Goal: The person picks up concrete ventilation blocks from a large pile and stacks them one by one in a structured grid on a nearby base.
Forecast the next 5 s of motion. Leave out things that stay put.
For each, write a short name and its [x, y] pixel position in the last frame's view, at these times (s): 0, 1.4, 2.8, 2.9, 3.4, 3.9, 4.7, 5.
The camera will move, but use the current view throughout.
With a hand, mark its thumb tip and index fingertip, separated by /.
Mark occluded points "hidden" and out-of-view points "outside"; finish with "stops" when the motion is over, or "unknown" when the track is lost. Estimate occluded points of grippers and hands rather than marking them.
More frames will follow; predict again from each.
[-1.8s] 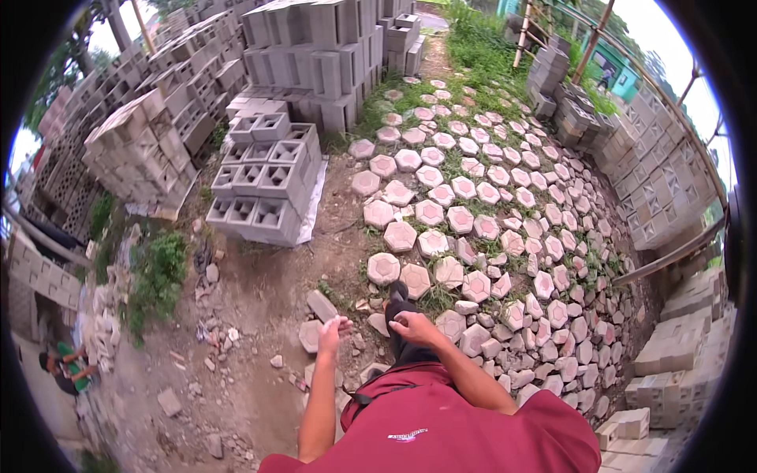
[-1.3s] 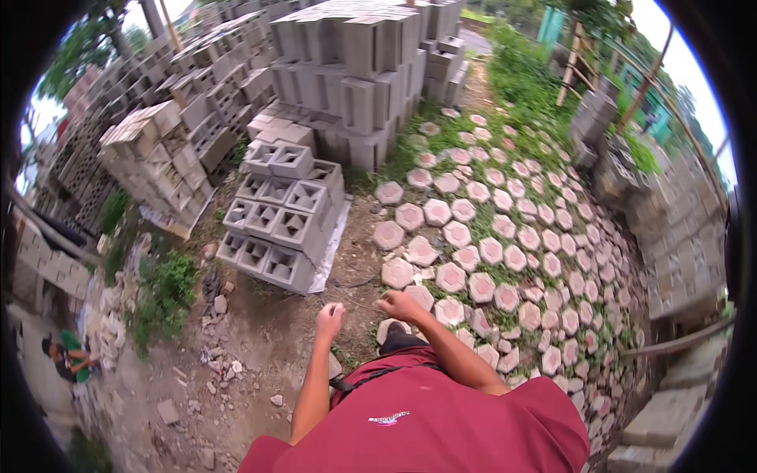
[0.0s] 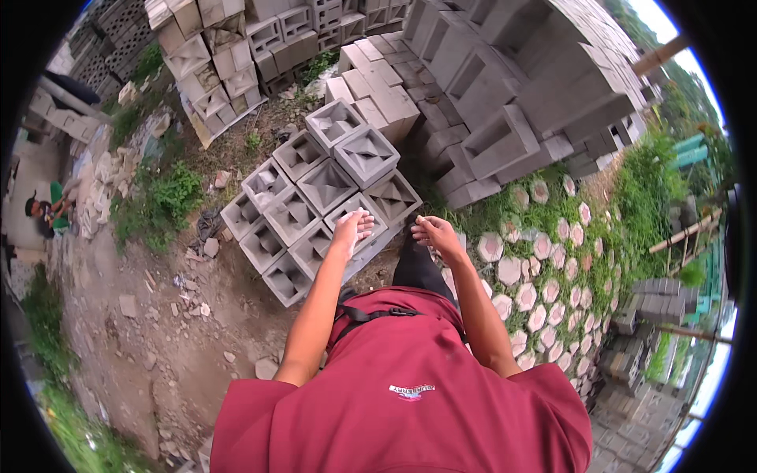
gray concrete ventilation block with diagonal pattern: [365, 154] [371, 165] [324, 442] [334, 450] outside outside [155, 467] [140, 459]
left hand: [361, 207]/[370, 212] [363, 170]/[366, 171] outside outside/[347, 469] outside outside outside outside/[151, 472]
right hand: [422, 217]/[417, 223] [451, 175]/[452, 183] [292, 432]/[307, 439] [299, 429]/[314, 435] outside [182, 461]/[193, 462] [133, 438]/[140, 442] [119, 431]/[126, 435]

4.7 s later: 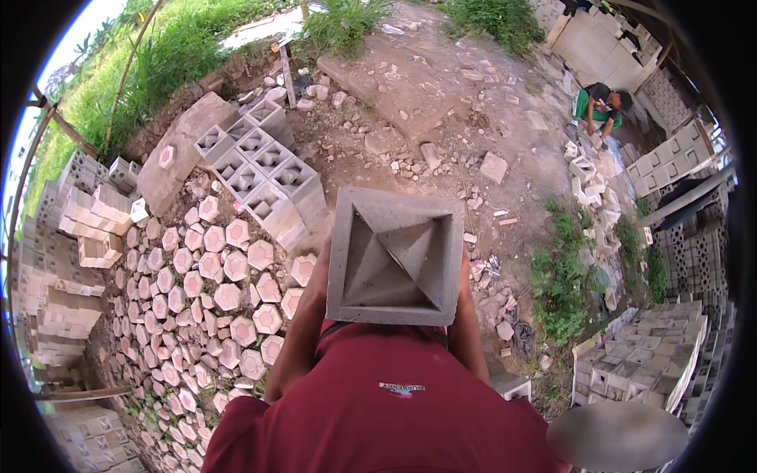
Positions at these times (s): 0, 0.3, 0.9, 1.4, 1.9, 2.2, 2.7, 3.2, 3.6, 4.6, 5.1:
gray concrete ventilation block with diagonal pattern: [395, 257] [392, 159] [352, 77] [336, 39] [285, 34] [264, 53] [253, 80] [259, 96] [244, 117] [242, 128] [236, 124]
left hand: [344, 241]/[347, 227] [345, 151]/[352, 147] [319, 78]/[329, 79] [309, 43]/[319, 44] [266, 46]/[271, 47] [253, 68]/[254, 68] [247, 102]/[248, 100] [265, 117]/[265, 114] [245, 135]/[250, 143] [247, 151]/[252, 157] [247, 133]/[251, 138]
right hand: [456, 238]/[437, 232] [444, 148]/[428, 148] [383, 65]/[371, 71] [352, 32]/[343, 39] [291, 24]/[285, 33] [259, 43]/[258, 55] [236, 76]/[240, 87] [239, 100]/[246, 106] [224, 119]/[232, 126] [222, 132]/[230, 137] [231, 118]/[233, 118]

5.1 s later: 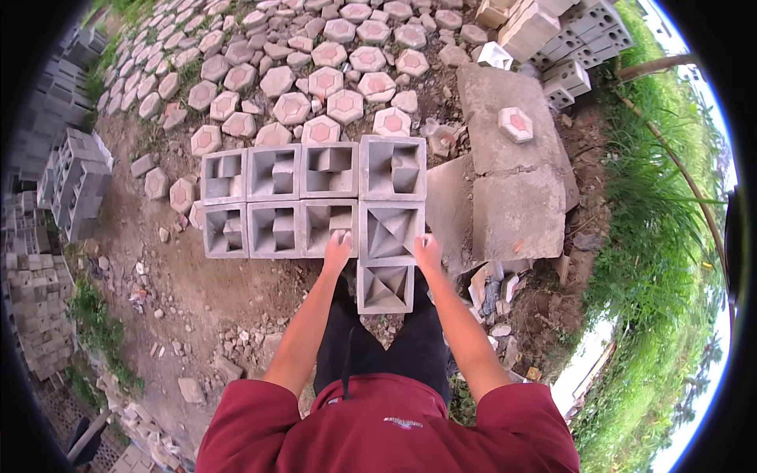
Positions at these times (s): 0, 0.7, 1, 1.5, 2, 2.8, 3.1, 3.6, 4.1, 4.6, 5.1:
left hand: [345, 235]/[343, 235] [293, 340]/[302, 335] [271, 368]/[279, 363] [200, 387]/[207, 382] [155, 371]/[160, 366] [85, 335]/[87, 330] [58, 306]/[61, 302] [38, 268]/[40, 265] [34, 268]/[36, 265] [32, 290]/[34, 289] [26, 268]/[28, 269]
right hand: [415, 234]/[420, 237] [340, 300]/[342, 298] [301, 353]/[305, 354] [219, 370]/[223, 359] [147, 341]/[153, 337] [79, 311]/[82, 308] [52, 281]/[54, 280] [35, 245]/[38, 245] [33, 248]/[36, 247] [28, 269]/[29, 266] [24, 251]/[26, 247]

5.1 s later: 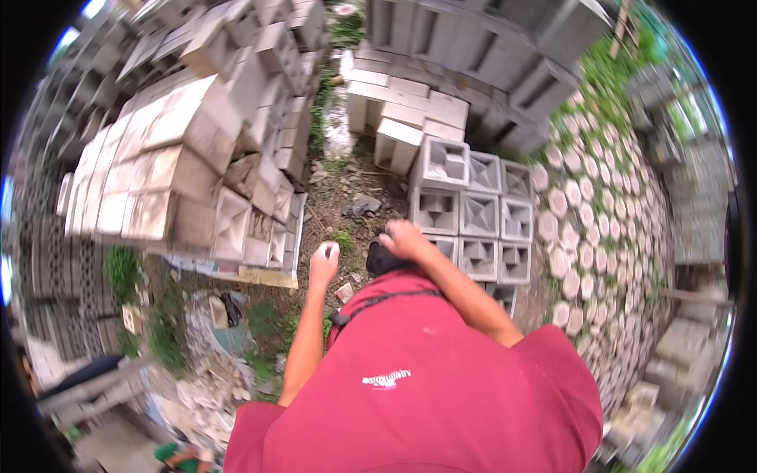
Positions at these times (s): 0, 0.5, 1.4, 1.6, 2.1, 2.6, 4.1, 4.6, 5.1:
gray concrete ventilation block with curved pattern: [445, 162] [445, 162] [445, 162] [440, 169] [441, 170] [443, 161] [398, 410] outside outside
left hand: [337, 246]/[335, 245] [396, 165]/[394, 167] [450, 135]/[444, 139] [450, 140]/[446, 151] [447, 147]/[442, 159] [457, 129]/[454, 145] [457, 396]/[436, 399] [499, 461]/[480, 463] outside
right hand: [386, 236]/[393, 231] [441, 190]/[448, 194] [459, 193]/[448, 198] [453, 211]/[447, 207] [456, 199]/[453, 191] [449, 209]/[452, 208] [356, 434]/[373, 420] outside outside

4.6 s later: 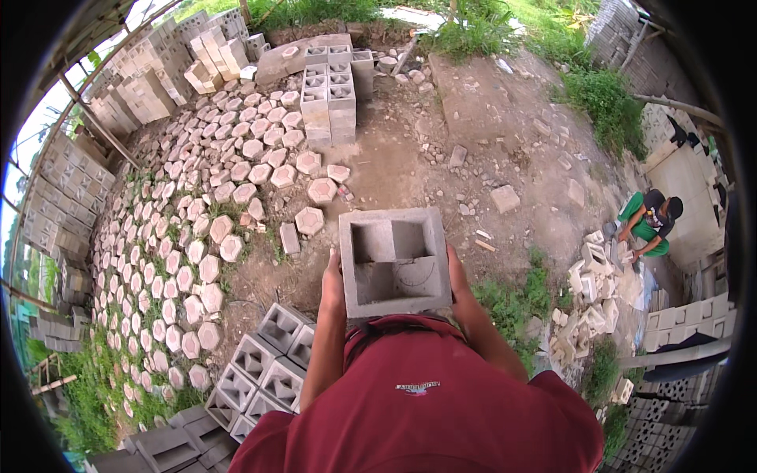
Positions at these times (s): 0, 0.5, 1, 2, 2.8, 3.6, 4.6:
gray concrete ventilation block with curved pattern: [394, 261] [386, 188] [387, 117] [395, 51] [373, 29] [374, 44] [368, 59]
left hand: [333, 249]/[357, 248] [333, 174]/[350, 178] [349, 98]/[364, 103] [370, 43]/[381, 51] [353, 24]/[360, 28] [367, 48]/[368, 47] [359, 65]/[360, 67]
right hand: [448, 239]/[426, 241] [428, 175]/[413, 179] [420, 111]/[409, 115] [416, 42]/[408, 45] [386, 19]/[380, 24] [368, 35]/[371, 41] [360, 51]/[362, 57]

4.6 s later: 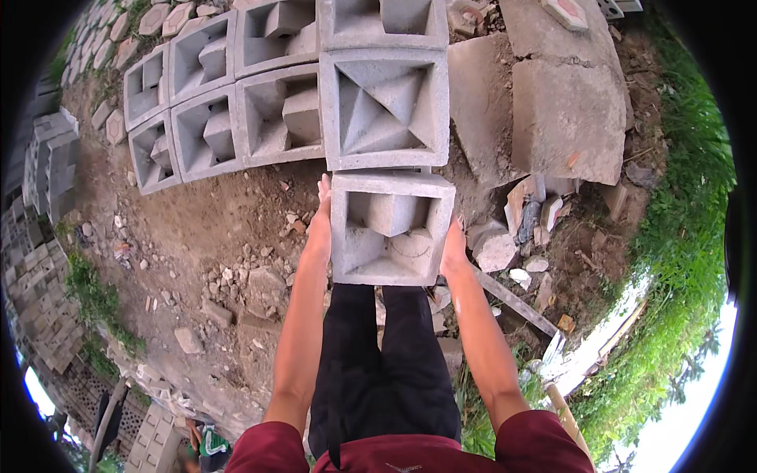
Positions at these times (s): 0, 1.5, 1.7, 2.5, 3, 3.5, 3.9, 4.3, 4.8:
gray concrete ventilation block with curved pattern: [390, 228] [387, 224] [389, 223] [388, 221] [390, 218] [386, 220] [367, 232] stops
left hand: [328, 196]/[344, 192] [339, 155]/[338, 152] [337, 155]/[335, 149] [325, 187]/[351, 185] [328, 187]/[354, 183] [325, 189]/[352, 186] [300, 232]/[329, 217] [208, 350]/[231, 334] [185, 353]/[196, 344]
right hand: [451, 207]/[430, 206] [426, 156]/[433, 143] [427, 157]/[431, 143] [449, 199]/[427, 199] [449, 190]/[429, 193] [443, 188]/[422, 190] [486, 201]/[469, 194] [321, 296]/[320, 294] [147, 317]/[156, 316]

